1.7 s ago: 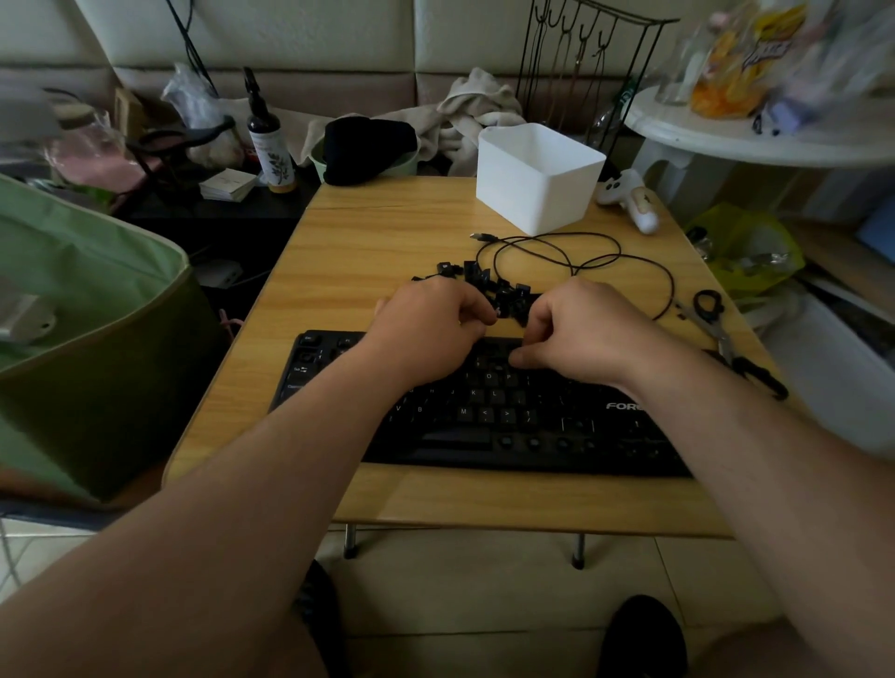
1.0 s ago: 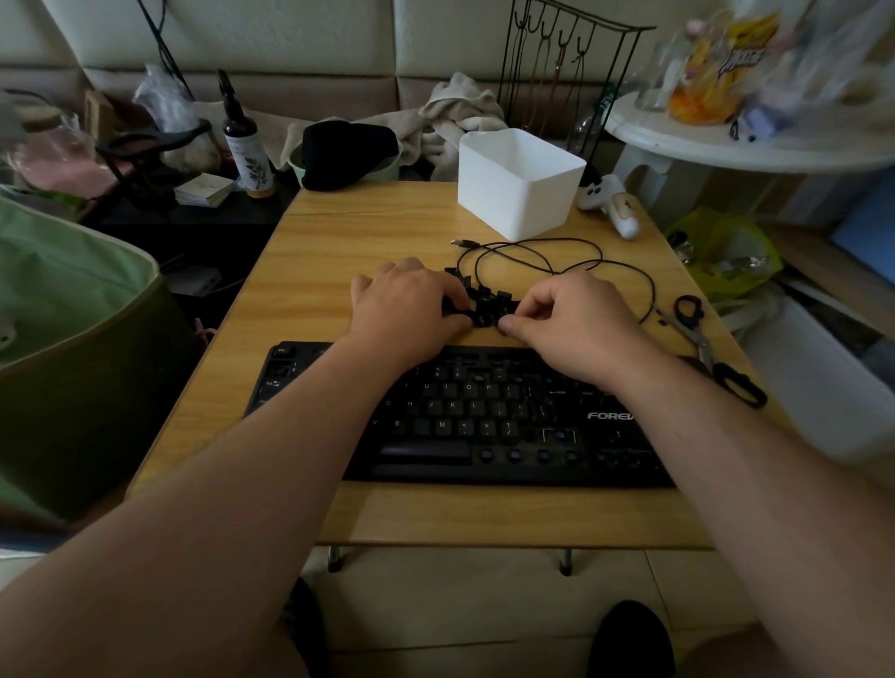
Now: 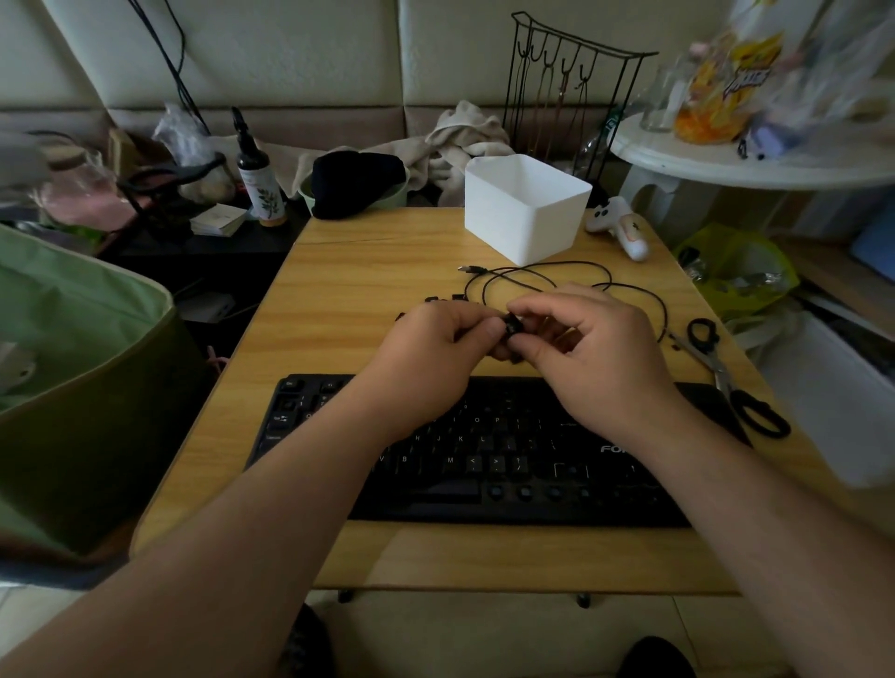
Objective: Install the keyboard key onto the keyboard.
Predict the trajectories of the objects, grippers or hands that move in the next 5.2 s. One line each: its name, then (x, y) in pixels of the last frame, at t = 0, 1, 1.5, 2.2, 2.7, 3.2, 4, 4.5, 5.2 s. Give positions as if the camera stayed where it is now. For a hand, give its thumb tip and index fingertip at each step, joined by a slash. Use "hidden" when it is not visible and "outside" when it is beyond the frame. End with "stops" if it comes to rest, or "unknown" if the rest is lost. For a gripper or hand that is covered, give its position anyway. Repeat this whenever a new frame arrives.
black keycap: (512, 324) (521, 324) (540, 343) (725, 424) (713, 425) (709, 424) (702, 420) hidden hidden
left hand: (495, 320)/(512, 346) (487, 314)/(509, 344) (539, 341)/(534, 364) (667, 430)/(678, 403) (672, 450)/(678, 418) stops
right hand: (513, 342)/(502, 307) (511, 347)/(522, 313) (548, 361)/(532, 330) (720, 437)/(710, 420) (710, 433)/(701, 420) (711, 425)/(695, 416) (703, 417)/(697, 423) (710, 422)/(695, 417) (686, 419)/(724, 443)

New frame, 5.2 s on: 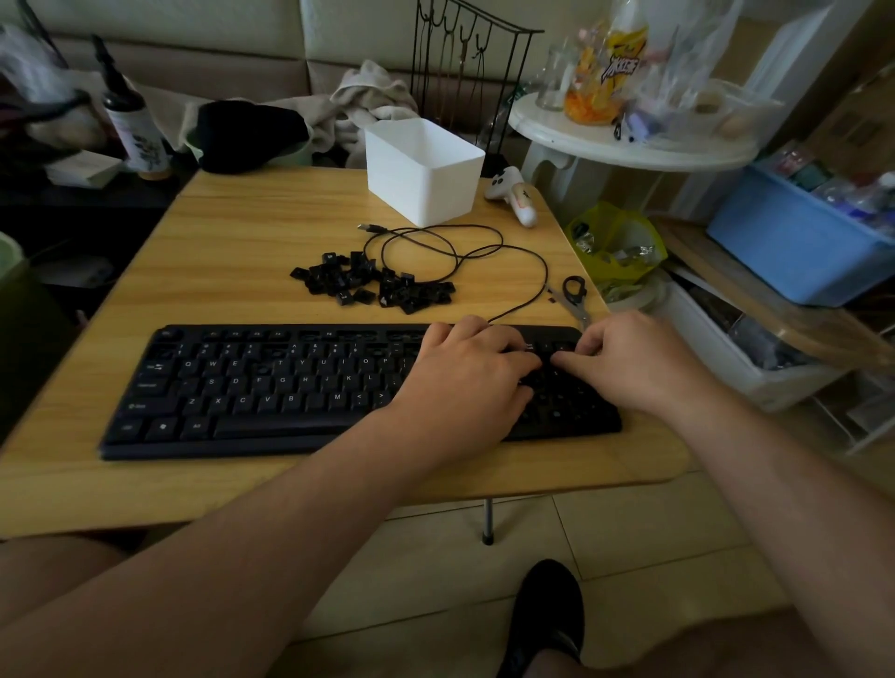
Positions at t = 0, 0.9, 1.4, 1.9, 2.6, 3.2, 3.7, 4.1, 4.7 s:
black keycap: hidden (562, 336) (549, 326) (581, 336) (570, 361) (565, 361) (564, 362) hidden hidden
left hand: (532, 381)/(540, 353) (552, 341)/(551, 335) (537, 322)/(540, 325) (526, 352)/(545, 323) (519, 384)/(532, 373) stops
right hand: (550, 355)/(578, 373) (565, 343)/(564, 355) (560, 339)/(549, 315) (583, 348)/(570, 327) (571, 371)/(554, 349) (575, 356)/(566, 359) (568, 361)/(558, 354) (575, 356)/(553, 361) (577, 358)/(556, 358)

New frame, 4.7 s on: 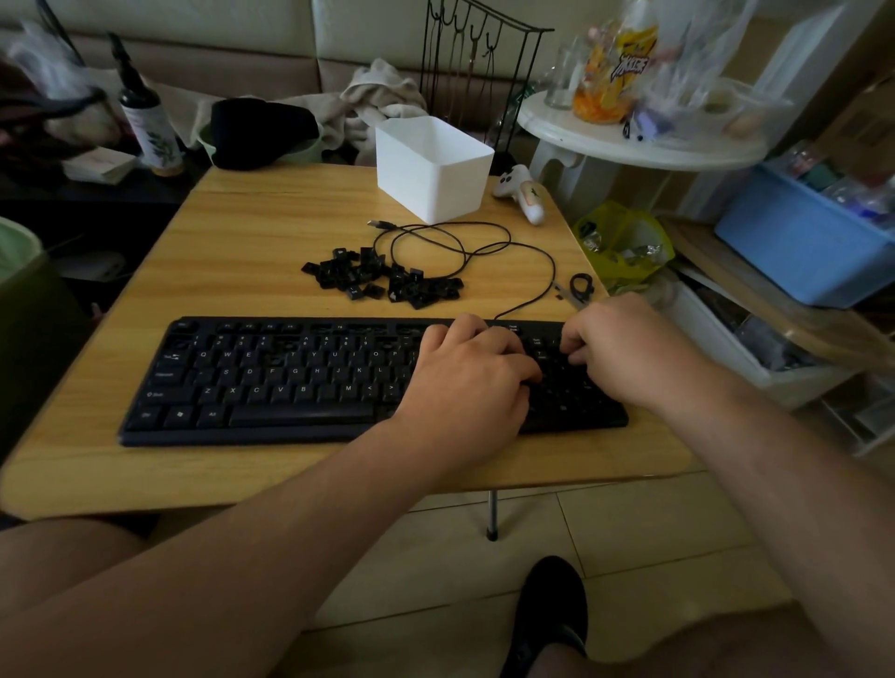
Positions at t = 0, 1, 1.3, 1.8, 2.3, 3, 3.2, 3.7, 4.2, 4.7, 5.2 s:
black keycap: hidden hidden hidden hidden (418, 271) (432, 256) (435, 261) (488, 275) (532, 347) (526, 347) (521, 331)
left hand: (525, 380)/(537, 371) (514, 349)/(525, 346) (404, 289)/(407, 264) (401, 294)/(397, 289) (410, 262)/(420, 266) (420, 263)/(436, 258) (425, 271)/(438, 261) (479, 289)/(480, 276) (518, 357)/(524, 343) (507, 346)/(533, 348) (510, 352)/(518, 334)
right hand: (584, 354)/(563, 353) (564, 352)/(576, 346) (522, 318)/(536, 324) (466, 296)/(477, 303) (439, 291)/(432, 255) (438, 264)/(439, 240) (446, 265)/(437, 243) (495, 281)/(489, 258) (534, 368)/(525, 331) (523, 365)/(525, 330) (523, 351)/(524, 315)

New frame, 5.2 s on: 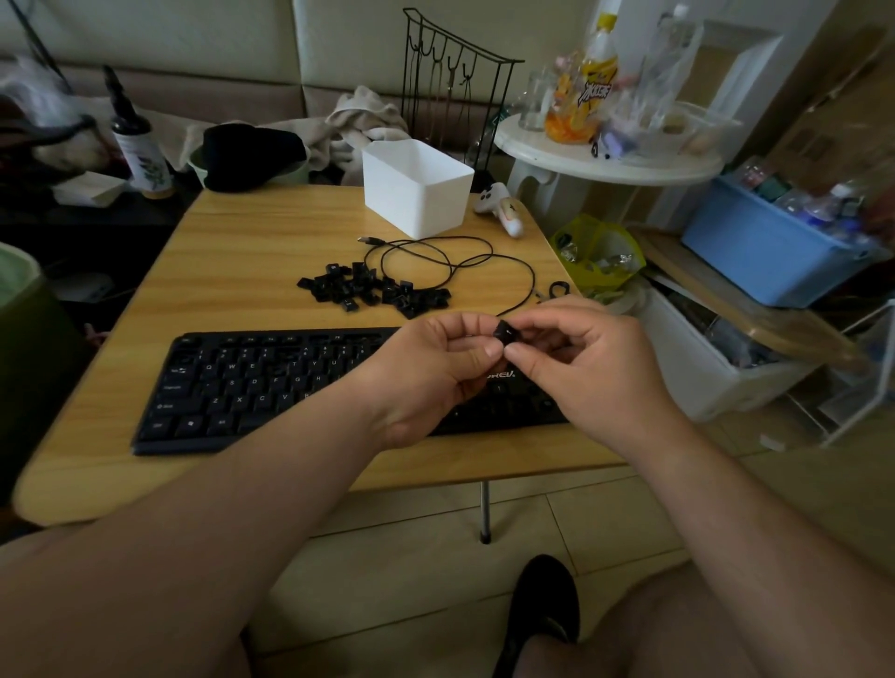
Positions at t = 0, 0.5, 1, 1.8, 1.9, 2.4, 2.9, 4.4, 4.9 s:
black keycap: (506, 333) (509, 345) (498, 404) hidden hidden hidden hidden hidden hidden
black keycap: hidden hidden hidden hidden hidden hidden hidden (434, 299) (458, 309)
left hand: (498, 353)/(504, 335) (496, 346)/(505, 349) (468, 360)/(464, 358) (488, 389)/(483, 379) (485, 384)/(481, 377) (487, 390)/(475, 381) (447, 349)/(447, 348) (428, 307)/(438, 292) (450, 318)/(443, 275)
right hand: (509, 351)/(509, 318) (508, 360)/(508, 334) (492, 411)/(483, 392) (484, 412)/(484, 401) (482, 411)/(483, 402) (492, 398)/(487, 408) (479, 414)/(478, 398) (451, 315)/(452, 285) (449, 320)/(449, 285)

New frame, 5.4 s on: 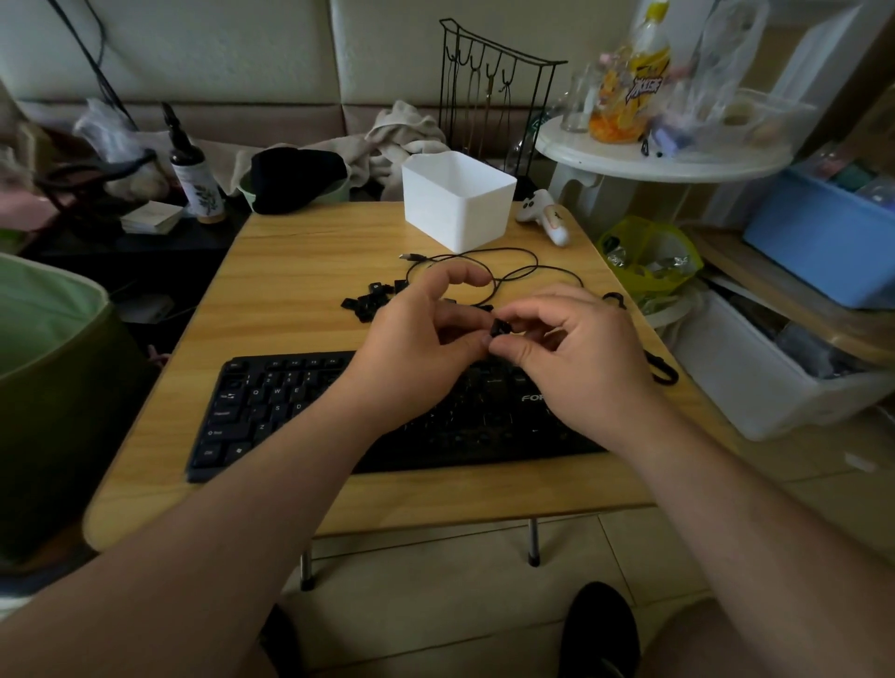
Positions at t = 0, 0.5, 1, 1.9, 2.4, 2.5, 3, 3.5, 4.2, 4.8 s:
black keycap: (501, 328) (388, 313) (333, 335) (559, 374) (637, 350) (649, 366) (589, 406) (589, 407) hidden hidden
left hand: (492, 337)/(488, 284) (383, 323)/(361, 272) (325, 348)/(327, 295) (549, 381)/(556, 320) (517, 379)/(548, 321) (516, 383)/(545, 352) (567, 423)/(569, 407) (575, 427)/(583, 405) (432, 318)/(443, 299) (472, 325)/(454, 316)
right hand: (489, 340)/(492, 310) (391, 326)/(389, 303) (337, 344)/(328, 322) (561, 385)/(550, 357) (632, 366)/(628, 337) (646, 381)/(644, 356) (585, 414)/(576, 394) (578, 419)/(580, 402) (532, 343)/(517, 338) (503, 324)/(485, 318)

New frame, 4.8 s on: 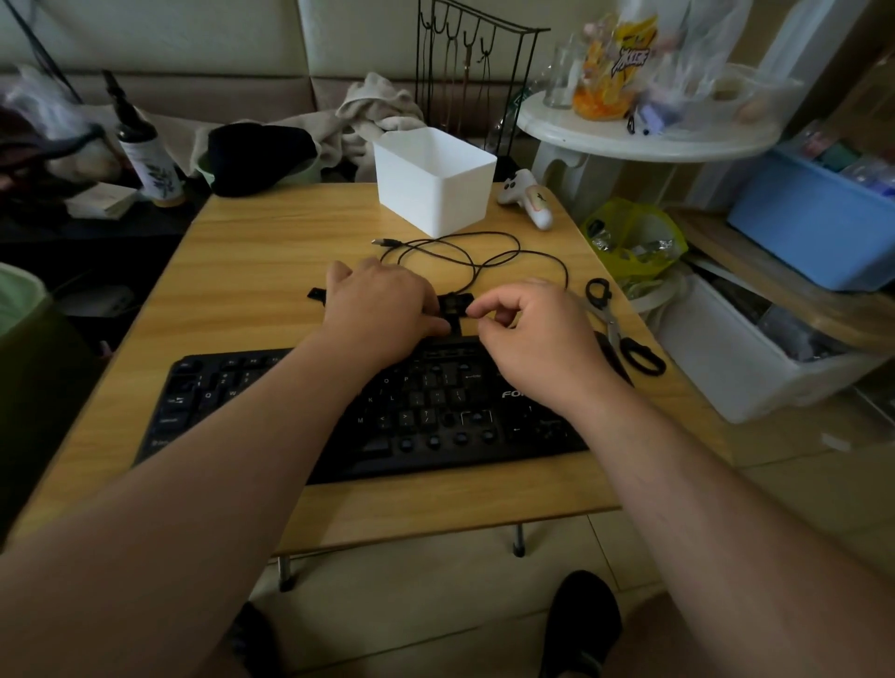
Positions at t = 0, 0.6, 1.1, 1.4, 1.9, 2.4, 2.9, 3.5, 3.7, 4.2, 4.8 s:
black keycap: hidden (457, 278) (464, 295) (454, 297) (392, 294) (396, 364) (394, 363) hidden hidden hidden hidden
left hand: (450, 316)/(431, 306) (444, 265)/(454, 292) (450, 277)/(461, 320) (442, 285)/(452, 317) (388, 281)/(391, 314) (371, 332)/(369, 327) (392, 356)/(387, 354) (391, 358)/(380, 359) (392, 343)/(379, 344) (396, 289)/(397, 275) (412, 288)/(407, 295)
right hand: (482, 315)/(462, 309) (467, 303)/(466, 245) (460, 310)/(462, 277) (451, 308)/(453, 286) (388, 306)/(384, 298) (390, 374)/(392, 362) (394, 361)/(392, 363) (411, 356)/(395, 361) (405, 352)/(398, 348) (451, 303)/(446, 306) (444, 292)/(438, 283)

